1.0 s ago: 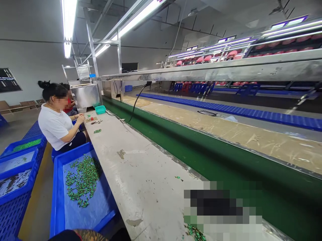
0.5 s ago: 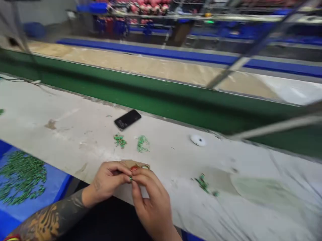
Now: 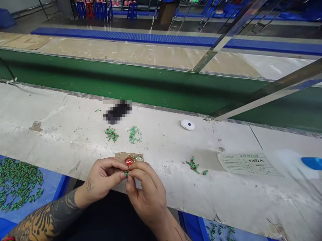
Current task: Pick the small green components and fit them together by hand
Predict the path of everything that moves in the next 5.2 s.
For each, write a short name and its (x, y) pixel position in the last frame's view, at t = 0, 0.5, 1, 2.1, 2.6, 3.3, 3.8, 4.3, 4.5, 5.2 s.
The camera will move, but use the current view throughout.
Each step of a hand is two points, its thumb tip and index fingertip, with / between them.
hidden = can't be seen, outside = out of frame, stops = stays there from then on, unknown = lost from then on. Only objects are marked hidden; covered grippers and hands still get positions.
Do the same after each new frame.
green and copper component: (127, 174) (129, 175) (126, 175) (128, 181) (129, 186) (128, 187) (128, 184) (128, 186) (129, 187) (131, 176)
left hand: (129, 175)/(129, 169) (131, 178)/(130, 174) (130, 178)/(127, 174) (132, 184)/(130, 180) (133, 188)/(130, 187) (133, 188)/(130, 188) (131, 186)/(127, 185) (131, 188)/(128, 189) (131, 188)/(129, 190) (134, 178)/(128, 175)
right hand: (131, 174)/(127, 176) (133, 175)/(128, 178) (132, 176)/(125, 176) (131, 178)/(128, 181) (130, 184)/(131, 186) (129, 184)/(129, 187) (130, 182)/(126, 183) (129, 185)/(129, 188) (129, 185)/(130, 188) (132, 176)/(133, 178)

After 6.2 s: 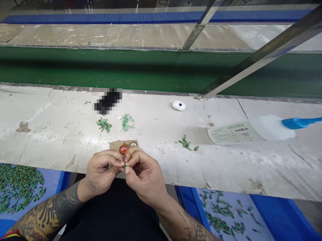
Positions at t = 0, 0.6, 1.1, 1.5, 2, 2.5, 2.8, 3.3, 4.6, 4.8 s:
green and copper component: (124, 165) (183, 141) hidden hidden hidden hidden hidden hidden hidden hidden
tiny green piece: hidden hidden hidden (132, 122) (124, 146) (123, 162) (124, 163) (131, 155) (129, 149) (132, 152)
green and copper component: hidden hidden hidden hidden hidden hidden hidden hidden (107, 143) (113, 149)
left hand: (126, 166)/(124, 171) (91, 137)/(90, 134) (90, 139)/(90, 137) (90, 139)/(91, 137) (112, 152)/(116, 151) (121, 162)/(124, 166) (121, 164)/(124, 168) (102, 130)/(108, 128) (109, 145)/(109, 142) (113, 149)/(113, 147)
right hand: (123, 168)/(129, 170) (177, 140)/(177, 139) (136, 121)/(133, 122) (135, 121)/(133, 124) (125, 144)/(127, 146) (127, 163)/(124, 164) (127, 164)/(125, 167) (134, 155)/(131, 155) (132, 150)/(130, 152) (133, 149)/(134, 154)

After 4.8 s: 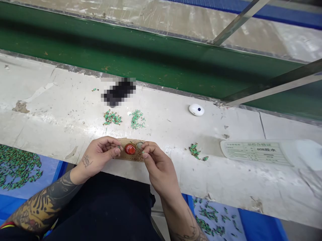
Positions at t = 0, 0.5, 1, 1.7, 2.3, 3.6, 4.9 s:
tiny green piece: (142, 154) (133, 164) (130, 163) (131, 160) (132, 165) (132, 165) (127, 166)
green and copper component: (121, 148) (129, 165) (129, 166) (131, 161) (131, 165) (131, 166) (126, 166)
left hand: (122, 149)/(121, 146) (131, 163)/(130, 160) (132, 165)/(132, 160) (134, 162)/(134, 158) (133, 164)/(134, 163) (130, 164)/(132, 163) (125, 165)/(126, 163)
right hand: (144, 152)/(143, 157) (138, 165)/(135, 166) (134, 164)/(131, 165) (133, 164)/(127, 164) (136, 167)/(132, 167) (135, 166)/(131, 171) (130, 166)/(126, 170)

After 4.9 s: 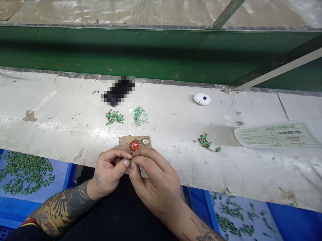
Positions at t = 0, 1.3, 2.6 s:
glue bottle with blue nozzle: (287, 135) (287, 135) (176, 141)
left hand: (129, 161)/(130, 159) (193, 154)/(196, 144) (110, 174)/(113, 173)
right hand: (135, 161)/(130, 165) (272, 168)/(277, 167) (176, 144)/(163, 132)

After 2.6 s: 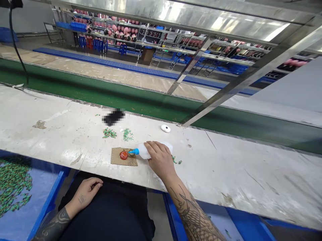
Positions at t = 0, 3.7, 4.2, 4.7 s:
glue bottle with blue nozzle: (152, 150) hidden hidden (209, 146)
left hand: (101, 183)/(103, 184) (90, 155)/(93, 150) (91, 155)/(94, 152) (91, 142)/(92, 142)

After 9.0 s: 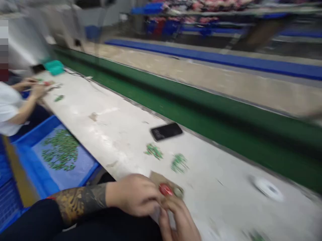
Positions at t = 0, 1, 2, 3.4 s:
green and copper component: hidden (151, 145) (142, 151) (140, 159)
left hand: (159, 210)/(161, 212) (151, 146)/(152, 146) (142, 148)/(142, 149) (142, 160)/(142, 157)
right hand: (163, 213)/(159, 210) (197, 217)/(195, 217) (190, 208)/(189, 210) unknown

